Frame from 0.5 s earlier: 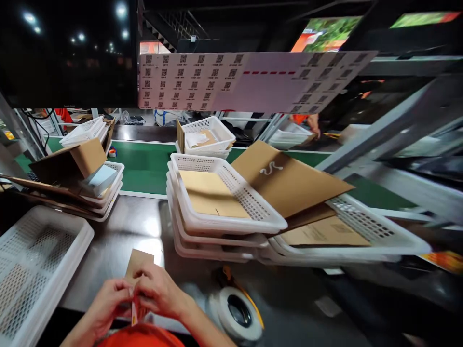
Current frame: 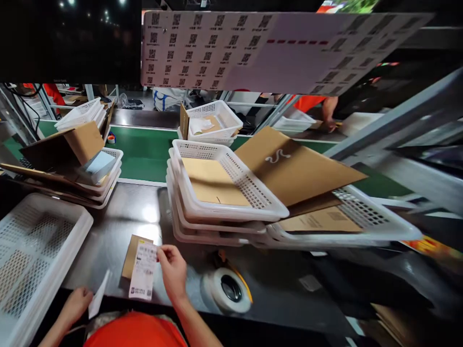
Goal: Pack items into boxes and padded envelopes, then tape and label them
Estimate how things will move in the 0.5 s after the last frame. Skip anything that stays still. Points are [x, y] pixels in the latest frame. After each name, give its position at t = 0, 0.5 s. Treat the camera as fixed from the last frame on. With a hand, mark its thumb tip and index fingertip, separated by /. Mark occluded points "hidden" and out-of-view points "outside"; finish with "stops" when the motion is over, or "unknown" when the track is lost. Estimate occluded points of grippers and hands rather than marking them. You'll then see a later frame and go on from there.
white printed shipping label: [143, 271] [140, 258]
left hand: [99, 294]/[91, 299] [123, 297]/[130, 298]
right hand: [155, 248]/[157, 252] [149, 250]/[147, 241]

